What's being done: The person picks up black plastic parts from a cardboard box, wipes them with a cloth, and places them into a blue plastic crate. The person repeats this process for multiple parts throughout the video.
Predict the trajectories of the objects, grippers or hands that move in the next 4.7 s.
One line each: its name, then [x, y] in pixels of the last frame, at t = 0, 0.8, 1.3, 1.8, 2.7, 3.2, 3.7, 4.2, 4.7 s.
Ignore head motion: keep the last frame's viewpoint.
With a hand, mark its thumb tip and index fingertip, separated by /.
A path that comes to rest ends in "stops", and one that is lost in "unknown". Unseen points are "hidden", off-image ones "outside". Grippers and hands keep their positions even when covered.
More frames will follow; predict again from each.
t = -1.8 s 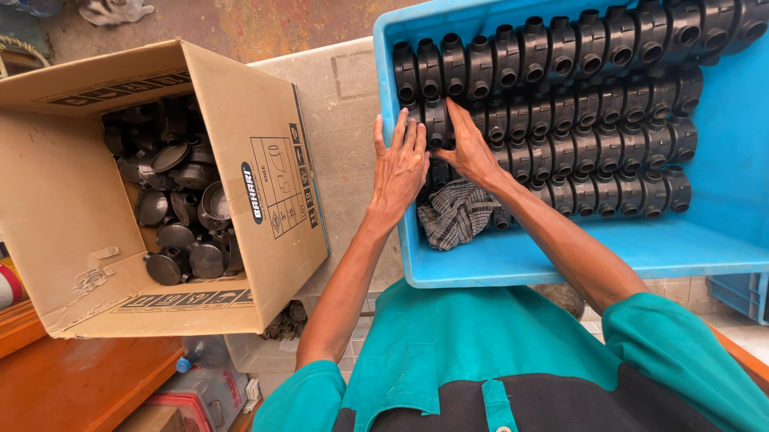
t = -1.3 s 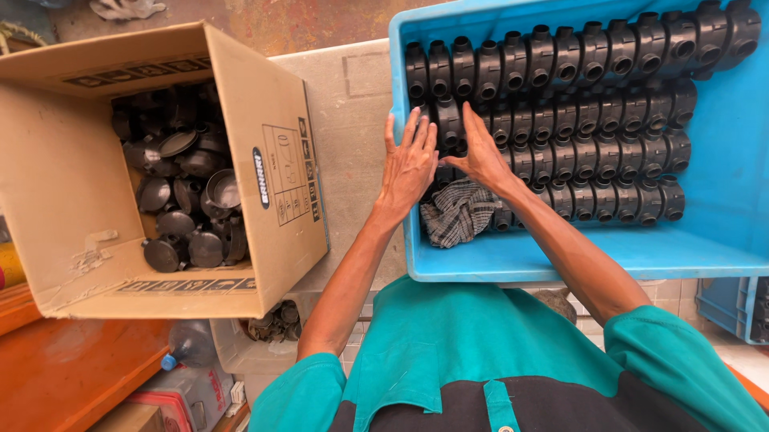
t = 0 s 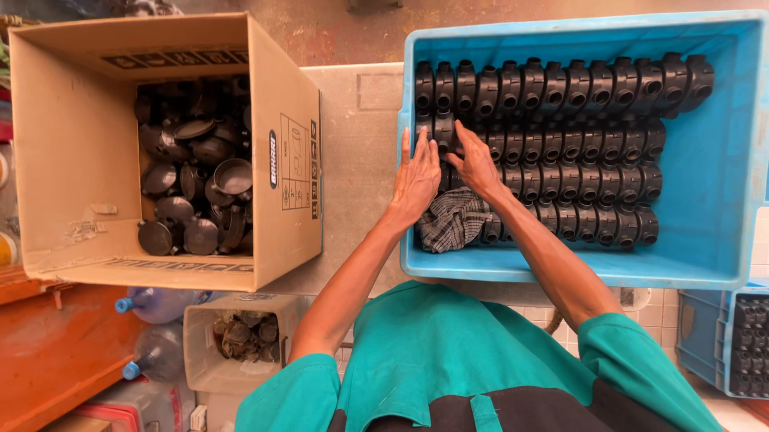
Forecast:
gray checkered cloth: [453, 221] [453, 221] [453, 221] [453, 221] [453, 221] [453, 221] [453, 221] [438, 220] [442, 200]
round black plastic part: hidden hidden [207, 148] [207, 148] [169, 158] [340, 213] [391, 226] [388, 219] [393, 215]
left hand: [434, 167]/[434, 142] [433, 179]/[434, 148] [204, 202]/[164, 172] [236, 183]/[212, 140] [180, 190]/[122, 140] [356, 251]/[319, 184] [390, 272]/[363, 197] [398, 250]/[384, 205] [404, 244]/[387, 202]
right hand: [446, 157]/[456, 120] [470, 165]/[493, 127] [212, 206]/[195, 166] [223, 174]/[225, 134] [179, 164]/[191, 136] [351, 205]/[360, 178] [416, 203]/[401, 192] [434, 214]/[437, 189] [437, 214]/[447, 200]

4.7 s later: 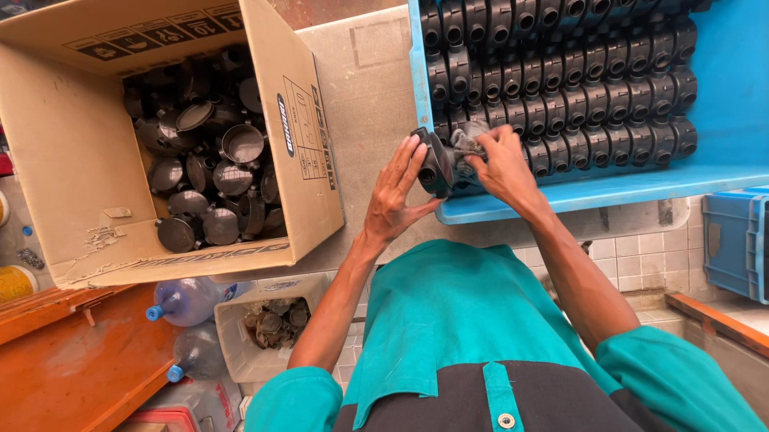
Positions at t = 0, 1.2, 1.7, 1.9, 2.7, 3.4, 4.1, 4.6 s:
gray checkered cloth: [470, 146] [440, 130] [442, 156] [433, 135] [453, 209] [429, 145] [429, 178] [421, 141]
round black plastic part: [433, 163] [419, 177] [406, 177] [413, 174] [422, 178] [410, 176] [403, 175] [412, 174]
left hand: [446, 193]/[426, 148] [438, 206]/[424, 171] [432, 212]/[397, 165] [433, 210]/[400, 166] [433, 219]/[387, 146] [420, 188]/[403, 151] [417, 187]/[392, 150] [430, 191]/[396, 142]
right hand: [468, 161]/[477, 144] [448, 139]/[435, 124] [440, 168]/[433, 156] [434, 145]/[425, 132] [449, 167]/[433, 153] [431, 152]/[422, 139] [431, 180]/[423, 167] [430, 148]/[420, 131]

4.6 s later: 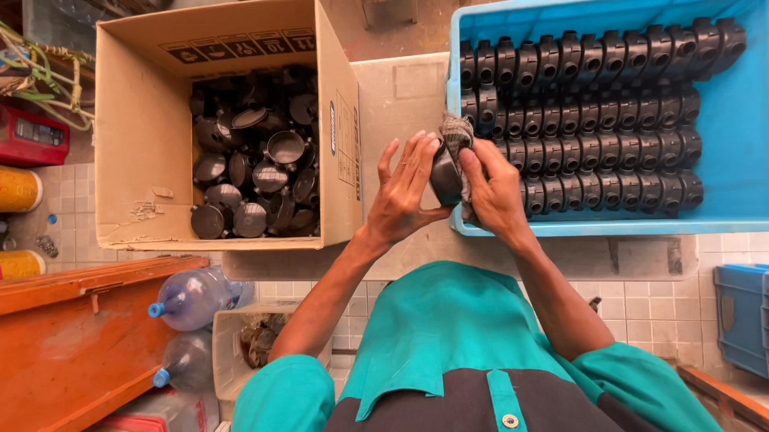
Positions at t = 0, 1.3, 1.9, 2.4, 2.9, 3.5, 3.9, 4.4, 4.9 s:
gray checkered cloth: [458, 146] [454, 154] [461, 151] [464, 152] [488, 174] [489, 168] [492, 160] [486, 173] [485, 189]
round black plastic part: [446, 175] [434, 161] [437, 156] [434, 143] [458, 169] [458, 154] stops
left hand: [458, 195]/[437, 142] [442, 175]/[441, 140] [442, 168]/[448, 136] [447, 162]/[426, 115] [452, 199]/[467, 133] [462, 182]/[464, 131] [460, 175]/[466, 140] [465, 178]/[466, 142] [461, 180]/[461, 126]
right hand: [465, 152]/[457, 138] [459, 176]/[455, 152] [464, 162]/[465, 139] [464, 165]/[469, 140] [466, 156]/[468, 128] [477, 156]/[483, 128] [473, 166]/[478, 139] [480, 144]/[482, 129] [473, 163]/[481, 143]

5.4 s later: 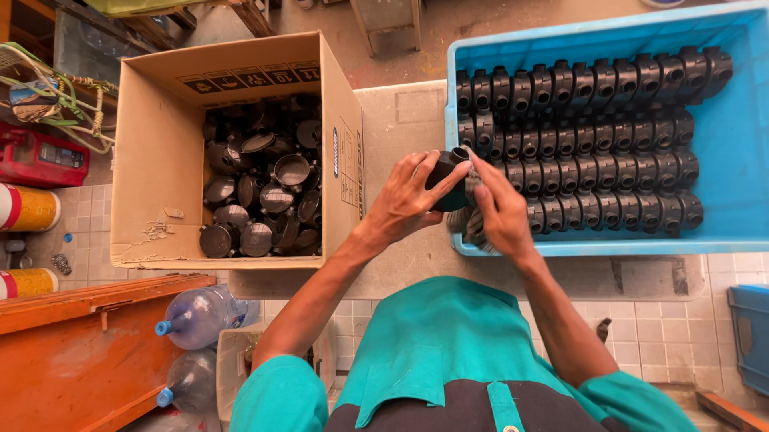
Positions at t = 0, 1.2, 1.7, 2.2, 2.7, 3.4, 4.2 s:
gray checkered cloth: [472, 210] [480, 196] [486, 187] [485, 205] [485, 204] [466, 169] [489, 200]
left hand: [440, 202]/[465, 166] [457, 203]/[453, 157] [445, 213]/[452, 154] [462, 212]/[454, 159] [466, 207]/[441, 153] [467, 208]/[445, 156] [472, 215]/[432, 144]
right hand: [478, 184]/[472, 157] [470, 182]/[474, 162] [485, 164]/[481, 153] [477, 175]/[475, 154] [472, 187]/[477, 175] [466, 173]/[463, 155] [479, 178]/[486, 155]

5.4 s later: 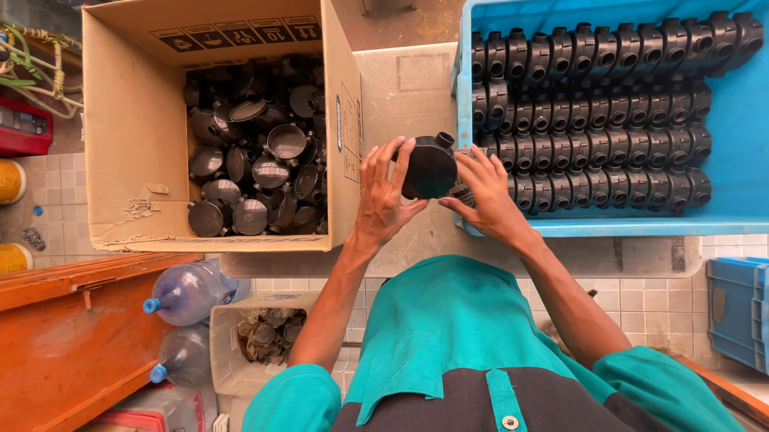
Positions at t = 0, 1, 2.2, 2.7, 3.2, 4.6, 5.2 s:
round black plastic part: [429, 167] [530, 118] [514, 107] [515, 108] [521, 107] stops
left hand: [430, 195]/[413, 142] [512, 141]/[525, 106] [491, 123]/[499, 97] [496, 128]/[499, 94] [497, 129]/[501, 92] [490, 128]/[491, 97] [492, 130]/[499, 96]
right hand: [440, 202]/[446, 160] [530, 146]/[545, 98] [517, 132]/[533, 89] [515, 135]/[531, 94] [510, 131]/[536, 88] [506, 138]/[534, 100] [513, 138]/[538, 94]

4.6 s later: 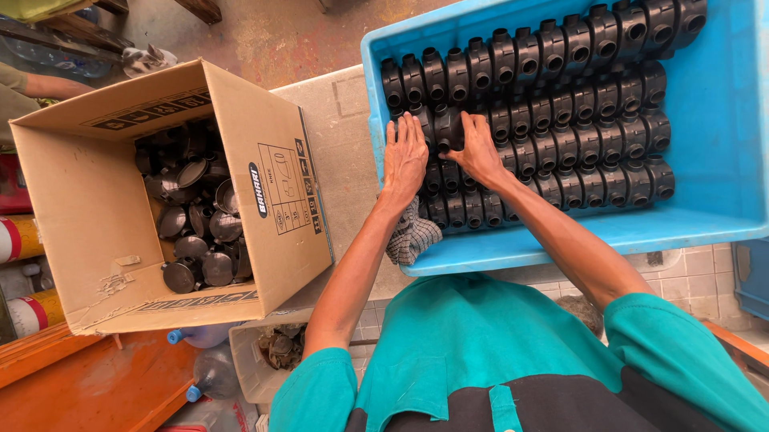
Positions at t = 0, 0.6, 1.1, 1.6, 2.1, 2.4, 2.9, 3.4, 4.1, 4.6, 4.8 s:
gray checkered cloth: [411, 235] [411, 235] [411, 235] [411, 235] [411, 235] [411, 235] [411, 235] [411, 235] [411, 235] [379, 220] [343, 223]
round black plastic part: hidden hidden hidden hidden hidden [204, 214] [222, 214] [134, 232] [310, 249] [306, 251] [315, 246]
left hand: [421, 149]/[414, 120] [424, 151]/[421, 118] [419, 147]/[413, 121] [411, 174]/[394, 147] [173, 242]/[155, 229] [220, 245]/[194, 203] [232, 236]/[212, 200] [169, 252]/[88, 218] [332, 284]/[288, 235] [336, 268]/[289, 226] [342, 262]/[299, 225]
right hand: [439, 158]/[462, 113] [446, 155]/[463, 108] [456, 158]/[471, 106] [456, 154]/[467, 117] [181, 250]/[166, 224] [194, 251]/[178, 209] [230, 225]/[230, 201] [155, 246]/[153, 198] [344, 247]/[336, 215] [373, 229]/[378, 202] [336, 239]/[340, 202]

